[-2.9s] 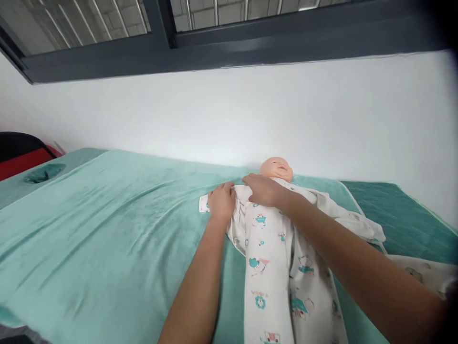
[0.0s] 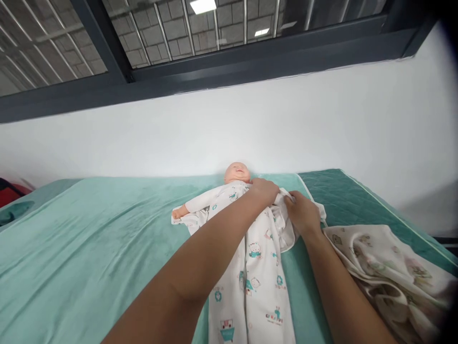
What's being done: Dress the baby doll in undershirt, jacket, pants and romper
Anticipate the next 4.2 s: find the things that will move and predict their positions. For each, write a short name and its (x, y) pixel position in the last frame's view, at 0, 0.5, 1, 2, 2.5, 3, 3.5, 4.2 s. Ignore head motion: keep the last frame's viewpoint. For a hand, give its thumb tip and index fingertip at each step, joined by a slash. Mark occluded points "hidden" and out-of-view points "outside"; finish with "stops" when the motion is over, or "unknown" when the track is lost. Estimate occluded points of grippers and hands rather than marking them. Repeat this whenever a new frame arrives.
baby doll: (240, 193) (239, 194) (230, 190) (234, 198) (242, 202) stops
white pants with teal print: (249, 266) (249, 266) (249, 266) (249, 266) (249, 266) (238, 278) (237, 291) (242, 307)
left hand: (269, 200)/(274, 197) (280, 201)/(281, 199) (265, 189)/(269, 185) (277, 198)/(278, 193) (216, 202)/(218, 196) (230, 214)/(226, 206) (223, 216)/(217, 221) (209, 247)/(211, 249)
right hand: (288, 196)/(287, 196) (289, 195)/(291, 196) (301, 196)/(301, 193) (300, 195)/(297, 176) (239, 207)/(242, 192) (238, 214)/(244, 203) (256, 220)/(264, 233) (256, 261)/(262, 249)

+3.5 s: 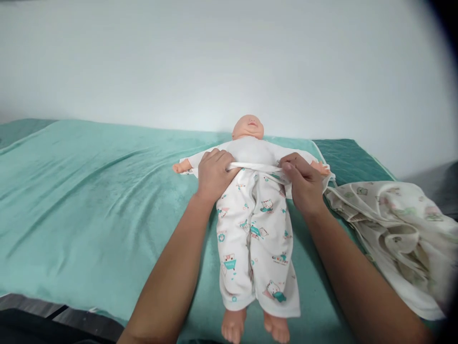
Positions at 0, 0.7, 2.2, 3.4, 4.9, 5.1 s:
white pants with teal print: (254, 227) (255, 238) (254, 229) (253, 237) outside hidden
left hand: (239, 164)/(231, 169) (223, 192)/(225, 193) (240, 209)/(233, 208) (241, 239)/(233, 234) unknown
right hand: (283, 164)/(286, 179) (273, 205)/(276, 197) (272, 194)/(281, 195) (271, 220)/(276, 212) unknown

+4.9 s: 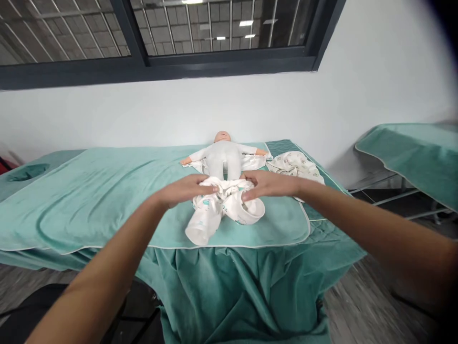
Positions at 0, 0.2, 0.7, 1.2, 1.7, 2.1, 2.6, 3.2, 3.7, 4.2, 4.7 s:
baby doll: (223, 155) (223, 155) (223, 155) (223, 155) (223, 155) (223, 155) (223, 155) (223, 155) (221, 157) (218, 153) (164, 154)
white pants with teal print: (223, 200) (229, 189) (222, 174) (215, 181) (215, 174) (212, 174) (196, 161) (193, 196) (200, 211) stops
left hand: (219, 191)/(219, 190) (212, 180)/(210, 172) (202, 138)/(193, 133) (198, 106)/(181, 124) (193, 134)/(186, 142) (184, 136)/(171, 142) (185, 91)/(185, 89) (193, 169)/(184, 163) (215, 162)/(210, 165) (211, 146)/(218, 156) (157, 153)/(163, 161)
right hand: (241, 198)/(240, 190) (239, 167)/(245, 176) (226, 148)/(234, 146) (220, 148)/(229, 158) (219, 122)/(224, 148) (238, 151)/(244, 152) (177, 118)/(188, 122) (197, 200)/(203, 208) (225, 146)/(232, 139) (217, 137)/(228, 137) (171, 141)/(173, 139)

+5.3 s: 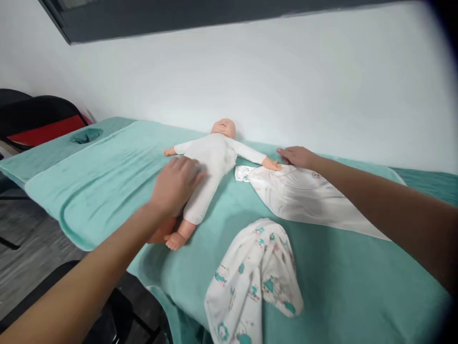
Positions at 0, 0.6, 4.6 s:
white pants with teal print: (252, 272) (407, 287) hidden
white jacket with teal print: (304, 196) outside hidden
left hand: (206, 176)/(200, 171) (380, 243)/(390, 238) unknown
right hand: (276, 149)/(282, 160) outside/(429, 226) unknown

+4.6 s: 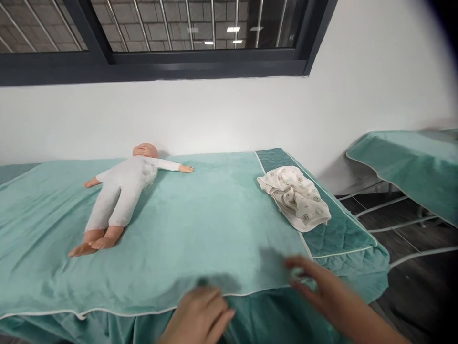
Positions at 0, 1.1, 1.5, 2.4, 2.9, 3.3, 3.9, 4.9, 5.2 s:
plain cream undershirt: (288, 199) (286, 191) (272, 186) (236, 194) (237, 192) (236, 194) (232, 197) (206, 193) (214, 200)
cream romper with olive print: (295, 196) (301, 187) (298, 186) (316, 206) (293, 212) (299, 192) (309, 201) stops

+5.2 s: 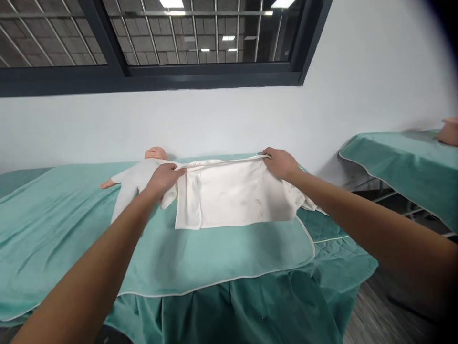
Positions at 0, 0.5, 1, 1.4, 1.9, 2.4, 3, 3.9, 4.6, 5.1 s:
plain cream undershirt: (230, 192) (225, 196) (224, 188) (224, 188) (224, 188) (224, 188) (221, 188) (224, 190) stops
left hand: (186, 169)/(179, 174) (222, 188)/(219, 187) (218, 180)/(212, 171) (216, 174)/(210, 169) (217, 183)/(209, 178) (188, 196)/(181, 188) (176, 192)/(174, 184) (174, 194)/(175, 187) (175, 194)/(176, 188) (190, 197)/(187, 191)
right hand: (268, 158)/(263, 157) (228, 185)/(233, 180) (232, 179)/(237, 170) (229, 174)/(236, 167) (230, 183)/(235, 175) (233, 203)/(236, 193) (240, 200)/(236, 195) (266, 179)/(274, 183) (267, 172)/(269, 169) (250, 189)/(251, 181)

